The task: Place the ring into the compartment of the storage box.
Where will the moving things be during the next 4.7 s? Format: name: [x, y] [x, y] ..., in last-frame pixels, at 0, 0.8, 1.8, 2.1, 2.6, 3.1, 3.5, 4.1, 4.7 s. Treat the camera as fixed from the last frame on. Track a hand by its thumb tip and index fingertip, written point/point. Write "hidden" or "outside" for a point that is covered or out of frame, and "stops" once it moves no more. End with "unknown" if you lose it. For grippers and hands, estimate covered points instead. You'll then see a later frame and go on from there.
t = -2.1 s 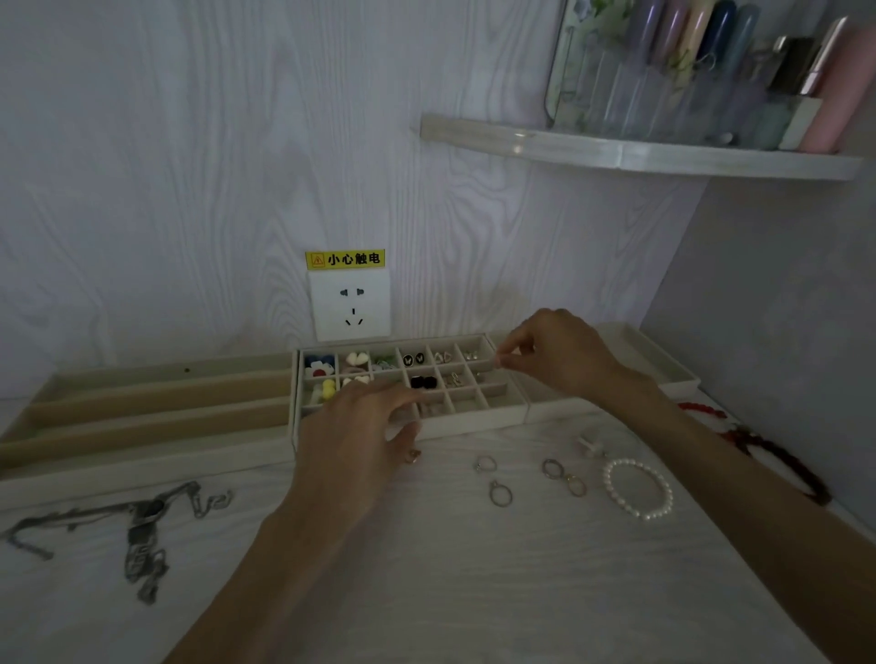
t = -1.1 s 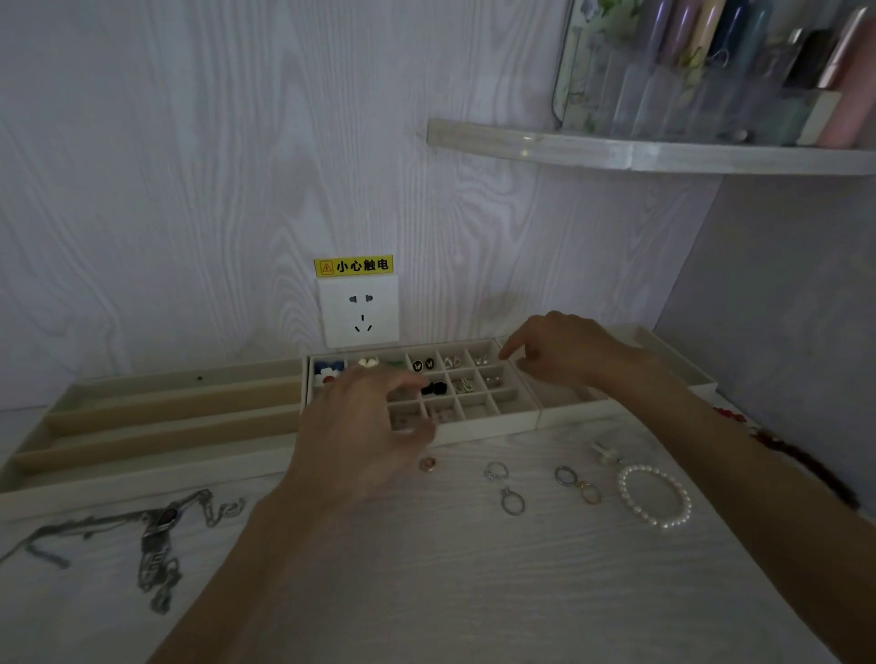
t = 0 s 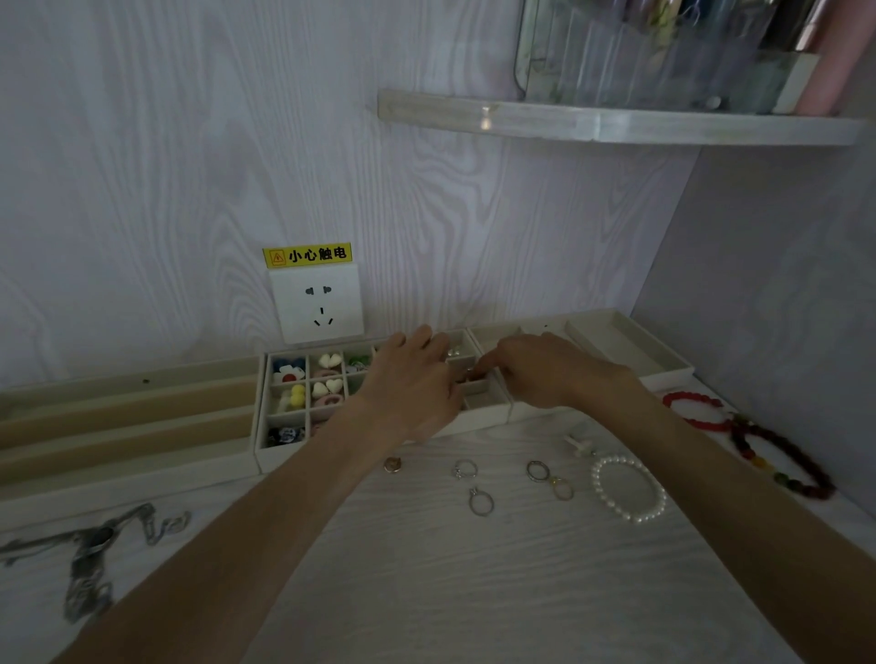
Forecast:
rose-gold ring with black stone: [393, 464] [393, 464] [404, 465] [408, 466] [413, 432] [406, 465] [416, 442] [411, 381] [445, 390]
left hand: [465, 370]/[460, 366] [444, 381]/[464, 348] [227, 538]/[274, 494] [295, 534]/[335, 503] [376, 458]/[387, 426] [397, 462]/[408, 441] [414, 432]/[429, 430] [390, 377]/[417, 360] [278, 395]/[295, 377]
right hand: [502, 359]/[458, 363] [528, 382]/[510, 379] [399, 457]/[378, 449] [408, 460]/[393, 457] [416, 443]/[412, 416] [406, 457]/[397, 436] [415, 438]/[411, 428] [416, 379]/[409, 380] [441, 388]/[443, 388]

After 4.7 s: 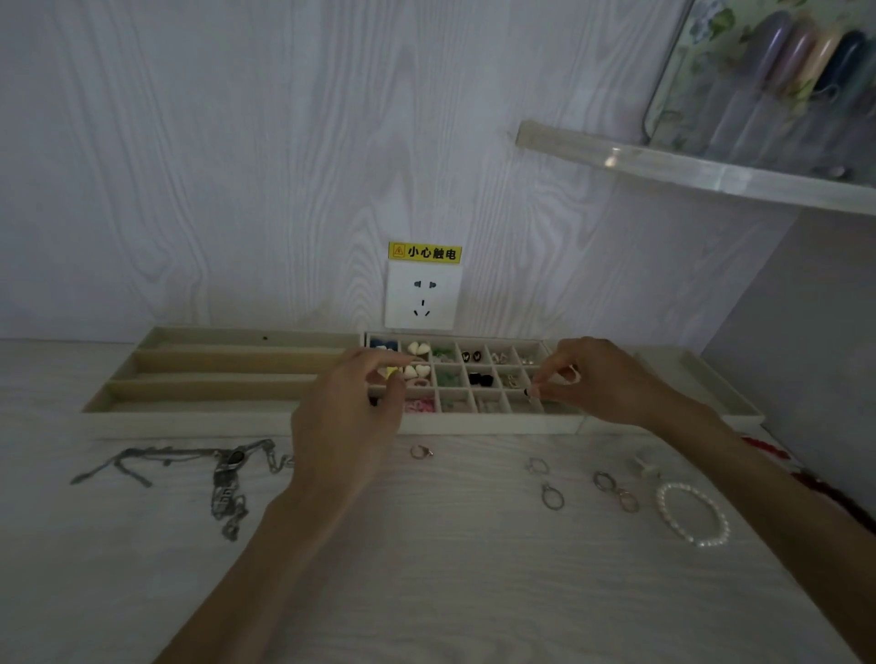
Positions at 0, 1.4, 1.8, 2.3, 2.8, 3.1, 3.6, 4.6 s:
rose-gold ring with black stone: [530, 392] [518, 406] stops
rose-gold ring with black stone: [422, 452] [422, 452] [419, 450] [438, 454] [482, 430] [507, 415] [542, 369] [522, 330]
left hand: [398, 367]/[414, 355] [407, 393]/[423, 386] [386, 445]/[415, 426] [443, 461]/[451, 441] [484, 438]/[501, 415] [516, 431]/[562, 410] [565, 389]/[574, 387] [525, 332]/[535, 352]
right hand: [525, 390]/[528, 389] [523, 382]/[523, 388] [420, 444]/[405, 428] [443, 444]/[435, 448] [490, 419]/[488, 439] [508, 408]/[509, 404] [541, 355]/[535, 359] [529, 327]/[519, 326]

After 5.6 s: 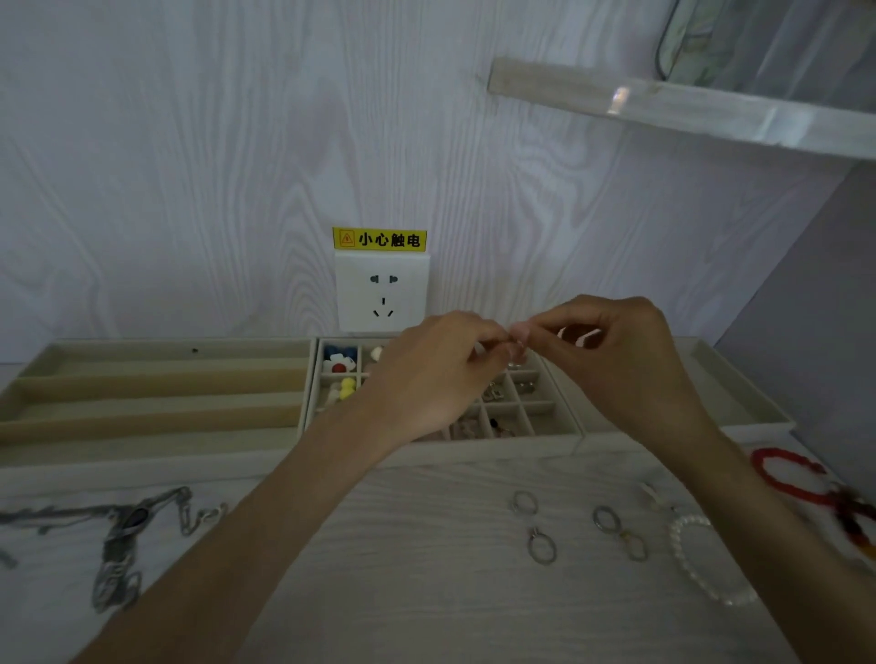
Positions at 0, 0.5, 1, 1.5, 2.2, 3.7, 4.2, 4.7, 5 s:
rose-gold ring with black stone: [513, 335] [531, 414] [510, 420] [507, 426] [507, 429] [510, 426] stops
left hand: [521, 341]/[523, 356] [473, 373]/[479, 372] [465, 372]/[472, 372] [467, 371]/[473, 368] [468, 399]/[501, 397] [466, 426]/[483, 421] [481, 409]/[518, 403] [482, 399]/[522, 390] [500, 448]/[542, 444]
right hand: [514, 326]/[513, 327] [525, 405]/[527, 415] [502, 404]/[506, 415] [499, 403]/[528, 412] [551, 404]/[504, 403] [561, 405]/[493, 409] [542, 402]/[485, 404] [564, 394]/[512, 397] [609, 460]/[572, 452]

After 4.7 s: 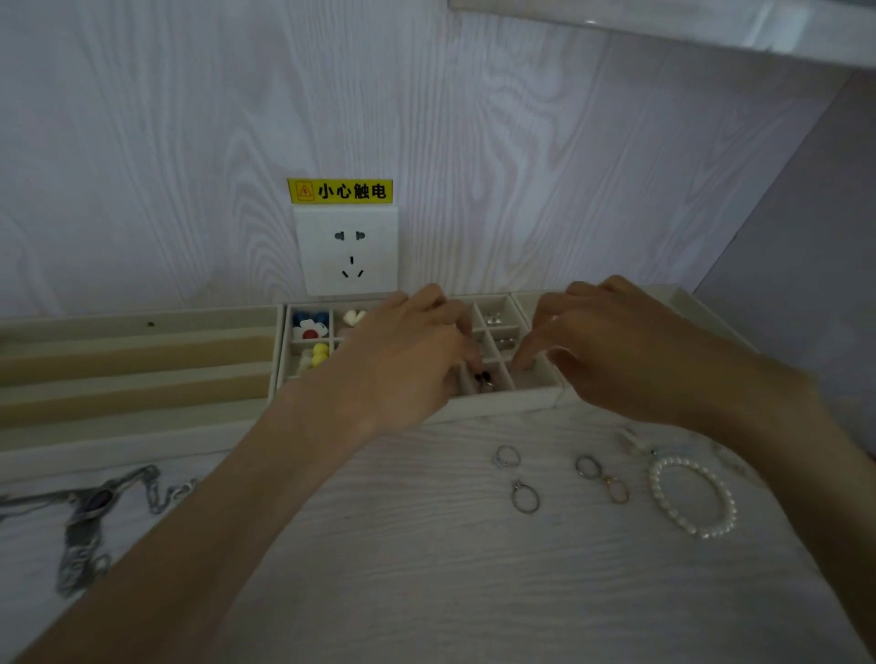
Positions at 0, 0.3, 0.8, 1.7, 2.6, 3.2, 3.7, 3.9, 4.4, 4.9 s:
gold ring: [616, 489] [616, 489] [589, 460] [537, 407] [576, 316] [542, 363] [530, 368] [528, 367] hidden hidden
left hand: [460, 355]/[501, 344] [478, 403]/[521, 396] [532, 523]/[547, 502] [527, 424]/[526, 425] [576, 306]/[579, 292] [447, 480]/[476, 462] [461, 494]/[461, 472] [469, 496]/[470, 475] [467, 503]/[468, 477] [493, 495]/[478, 472]
right hand: [543, 345]/[490, 352] [589, 407]/[553, 402] [608, 489]/[591, 474] [539, 411]/[537, 378] [598, 270]/[577, 299] [550, 349]/[552, 372] [535, 365]/[549, 386] [540, 349]/[535, 364] [565, 355]/[508, 353] [553, 349]/[513, 352]

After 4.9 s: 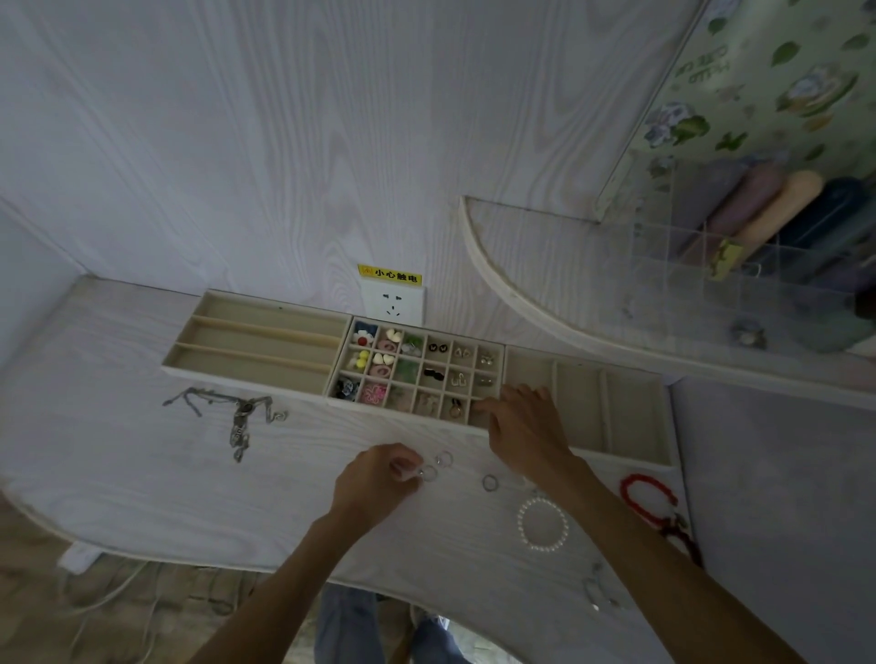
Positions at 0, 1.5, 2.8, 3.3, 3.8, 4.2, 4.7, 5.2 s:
dark silver ring: [490, 482] [491, 417] hidden hidden hidden hidden hidden hidden
thin silver ring: [443, 459] hidden [444, 460] [449, 469] [497, 409] [478, 409] stops
left hand: [421, 479]/[421, 463] [455, 439]/[454, 437] [433, 475]/[420, 458] [426, 477]/[422, 466] stops
right hand: [495, 410]/[476, 399] [489, 415]/[488, 413] [446, 454]/[438, 440] [446, 463]/[445, 460] [496, 404]/[494, 405] [477, 406]/[475, 407] [480, 401]/[478, 410] [487, 394]/[489, 405]

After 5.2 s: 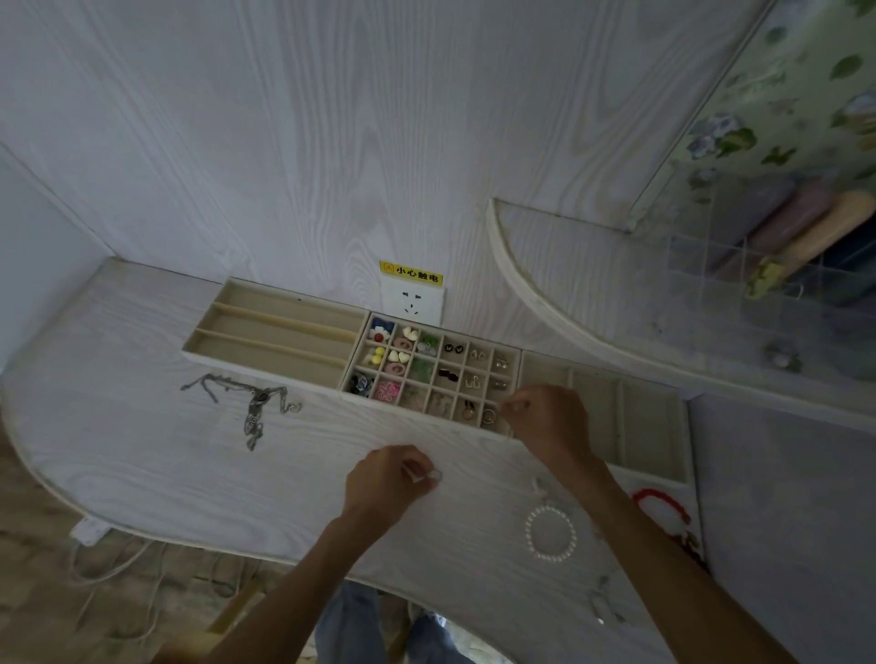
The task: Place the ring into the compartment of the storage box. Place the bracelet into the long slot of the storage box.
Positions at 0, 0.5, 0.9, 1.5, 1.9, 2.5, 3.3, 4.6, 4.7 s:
silver ring with small stone: [434, 474] [465, 449] [508, 433] [494, 419] stops
left hand: [438, 474]/[432, 469] [467, 445]/[460, 450] [460, 453]/[453, 449] [430, 471]/[425, 462] [429, 472]/[429, 466] [463, 465]/[505, 410] [461, 449]/[503, 414] [497, 475]/[498, 464] [513, 499]/[510, 492]
right hand: [502, 399]/[503, 410] [478, 449]/[478, 444] [509, 424]/[503, 429] [502, 418]/[505, 426] [499, 414]/[506, 420] [533, 410]/[493, 406] [522, 404]/[491, 406] [576, 512]/[568, 508] [575, 524]/[582, 519]

